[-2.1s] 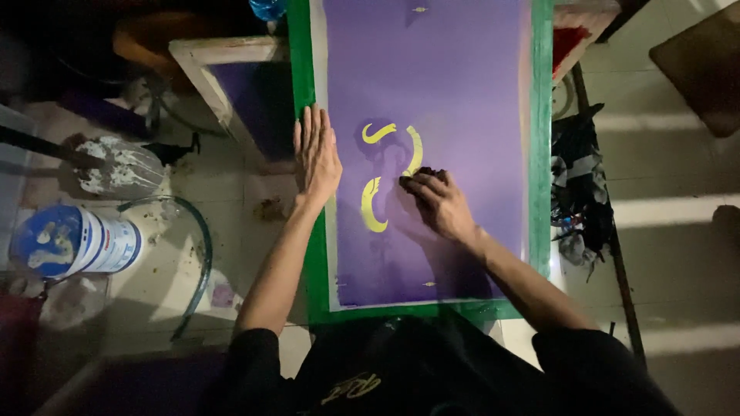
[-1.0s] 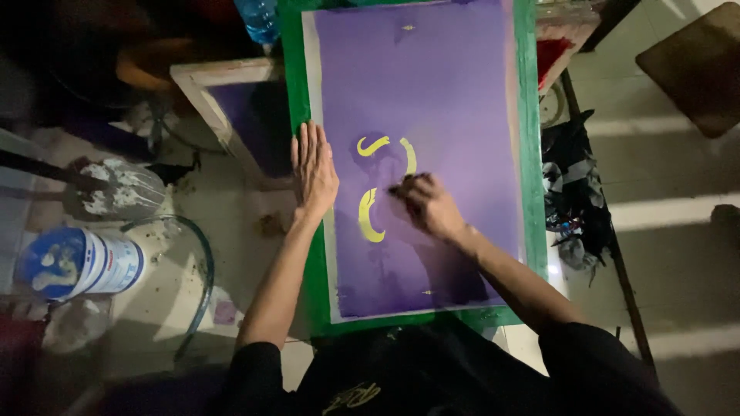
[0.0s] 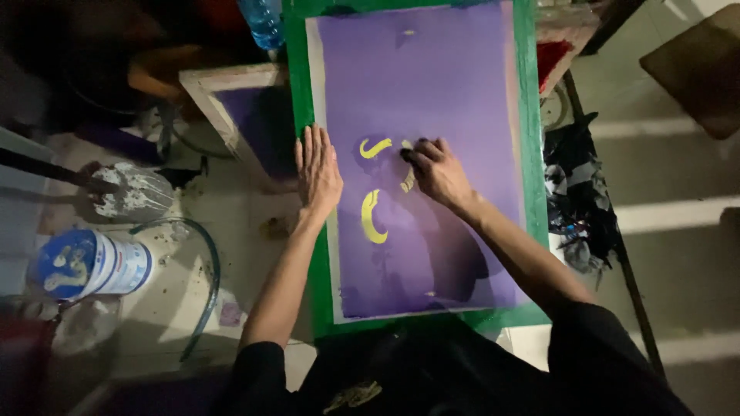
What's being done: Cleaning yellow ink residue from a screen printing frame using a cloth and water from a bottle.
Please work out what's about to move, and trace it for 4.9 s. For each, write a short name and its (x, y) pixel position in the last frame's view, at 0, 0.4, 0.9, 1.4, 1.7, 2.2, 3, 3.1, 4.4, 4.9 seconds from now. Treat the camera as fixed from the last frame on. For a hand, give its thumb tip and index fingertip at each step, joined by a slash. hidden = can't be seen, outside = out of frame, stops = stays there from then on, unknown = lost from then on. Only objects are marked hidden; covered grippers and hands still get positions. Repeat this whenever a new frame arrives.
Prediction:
black cloth rag: (419, 153) (412, 147) (418, 124) (408, 174) (407, 187) (417, 182) (412, 179) (422, 170) (394, 135) (378, 141)
right hand: (414, 156)/(411, 152) (411, 153)/(406, 148) (408, 140)/(404, 136) (407, 186)/(402, 175) (408, 190)/(403, 186) (407, 191)/(401, 185) (406, 189)/(404, 184) (414, 179)/(411, 172) (387, 150)/(383, 142) (377, 154)/(375, 148)

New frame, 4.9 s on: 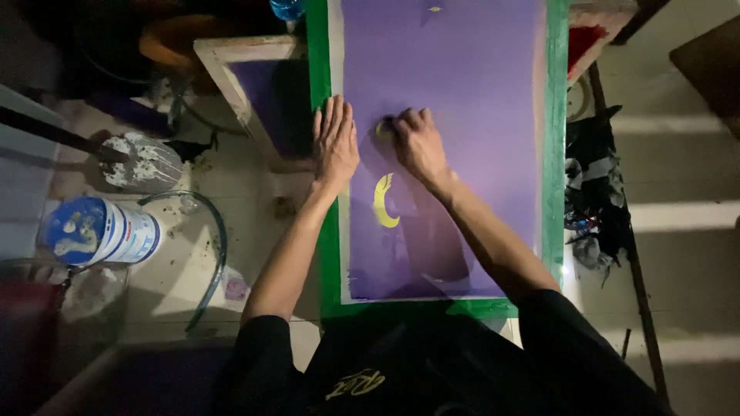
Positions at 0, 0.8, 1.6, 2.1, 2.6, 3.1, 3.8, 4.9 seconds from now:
black cloth rag: (397, 121) (393, 124) (374, 125) (379, 136) (400, 134) (398, 133) (381, 124) (402, 116)
right hand: (394, 135)/(393, 129) (385, 139)/(384, 132) (380, 132)/(375, 130) (380, 144)/(378, 145) (392, 144)/(385, 142) (399, 138)/(392, 134) (378, 134)/(373, 129) (394, 130)/(388, 126)

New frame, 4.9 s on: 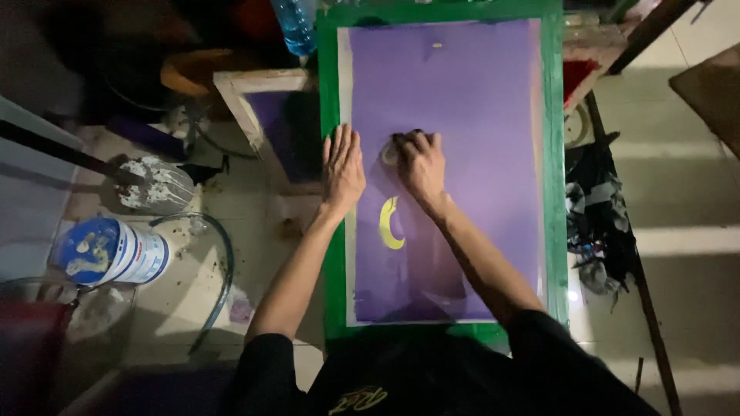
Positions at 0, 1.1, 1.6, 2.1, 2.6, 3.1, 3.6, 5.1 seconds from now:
black cloth rag: (407, 139) (400, 147) (402, 155) (395, 152) (390, 158) (402, 145) (403, 143) (392, 152)
right hand: (399, 152)/(394, 148) (398, 155)/(394, 156) (402, 164)/(399, 159) (389, 159)/(384, 160) (388, 168)/(381, 166) (394, 153)/(388, 154) (397, 153)/(395, 154) (389, 161)/(385, 161)

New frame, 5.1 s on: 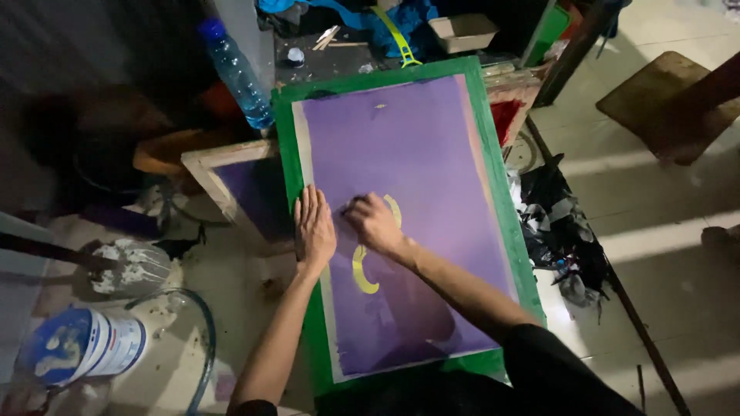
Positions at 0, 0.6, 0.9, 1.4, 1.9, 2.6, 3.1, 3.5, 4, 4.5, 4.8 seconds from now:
black cloth rag: (354, 207) (376, 192) (371, 193) (360, 198) (357, 208) (384, 186) (372, 190) (411, 193) (400, 239) (386, 243) (372, 242)
left hand: (328, 210)/(320, 193) (327, 209)/(320, 192) (327, 209)/(319, 193) (327, 211)/(320, 194) (327, 212)/(320, 195) (328, 210)/(322, 194) (328, 211)/(322, 194) (330, 211)/(323, 194) (330, 210)/(323, 193) (336, 233)/(333, 216) (332, 241)/(331, 222)
right hand: (352, 215)/(349, 215) (365, 205)/(365, 205) (367, 203)/(365, 203) (355, 211)/(353, 211) (357, 215)/(352, 215) (372, 201)/(372, 200) (361, 203)/(357, 206) (401, 203)/(395, 201) (395, 250)/(389, 250) (384, 248)/(381, 251) (369, 249)/(360, 246)

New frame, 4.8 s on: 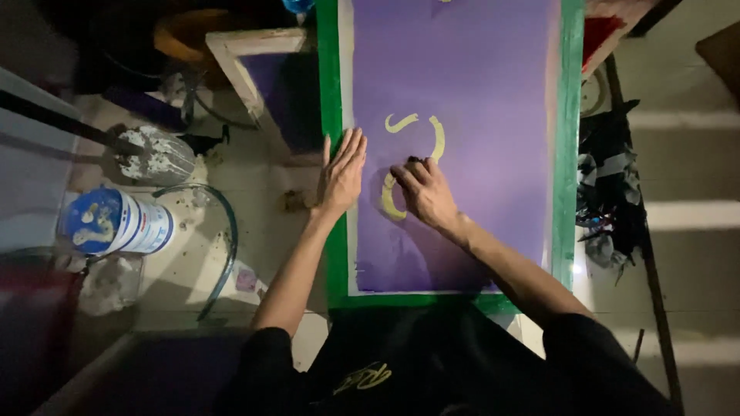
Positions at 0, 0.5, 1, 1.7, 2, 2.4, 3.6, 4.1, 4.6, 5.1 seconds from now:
black cloth rag: (408, 166) (405, 168) (403, 172) (478, 166) (476, 166) (466, 148) (460, 180) stops
blue plastic water bottle: hidden hidden hidden outside outside outside (488, 176) (475, 199) (460, 198) (460, 164)
left hand: (363, 158)/(365, 137) (362, 159)/(365, 138) (363, 161)/(365, 140) outside outside outside (339, 137)/(330, 112) (333, 147)/(319, 123) (330, 145)/(320, 121) (464, 173)/(443, 112)
right hand: (403, 173)/(394, 169) (397, 171)/(392, 171) (395, 185)/(391, 183) (485, 153)/(476, 151) (479, 153)/(482, 160) (449, 161)/(457, 148) (481, 200)/(508, 147) (503, 203)/(491, 156) (494, 210)/(479, 165) (433, 181)/(470, 138)

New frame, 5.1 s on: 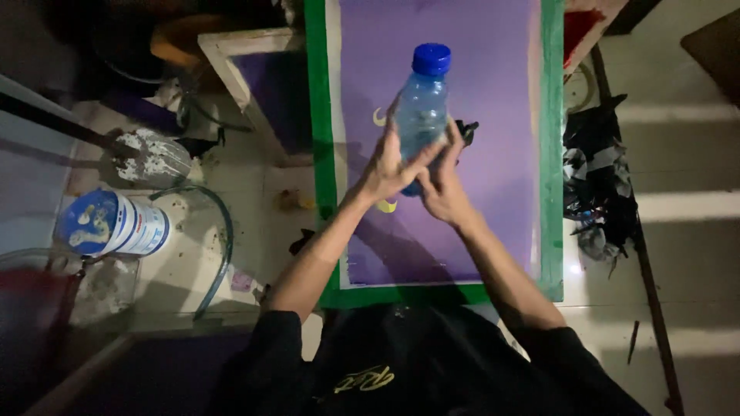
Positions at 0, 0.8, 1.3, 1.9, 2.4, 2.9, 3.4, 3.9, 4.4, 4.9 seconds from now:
black cloth rag: (465, 132) (440, 136) (440, 133) (431, 125) (409, 130) (397, 124) (396, 151) (387, 156) (387, 150) (389, 161)
blue plastic water bottle: (422, 116) (244, 73) outside outside hidden hidden hidden hidden hidden hidden
left hand: (443, 148)/(420, 89) (271, 78)/(213, 76) outside outside (340, 123)/(330, 93) (338, 124)/(336, 98) (339, 135)/(340, 105) (340, 137)/(340, 110) stops
right hand: (415, 160)/(448, 116) (428, 152)/(433, 129) (436, 164)/(431, 126) (423, 152)/(421, 126) (396, 163)/(396, 125) (392, 143)/(391, 117) (392, 169)/(384, 151) (387, 166)/(381, 158) (383, 169)/(378, 161) (385, 179)/(378, 166)

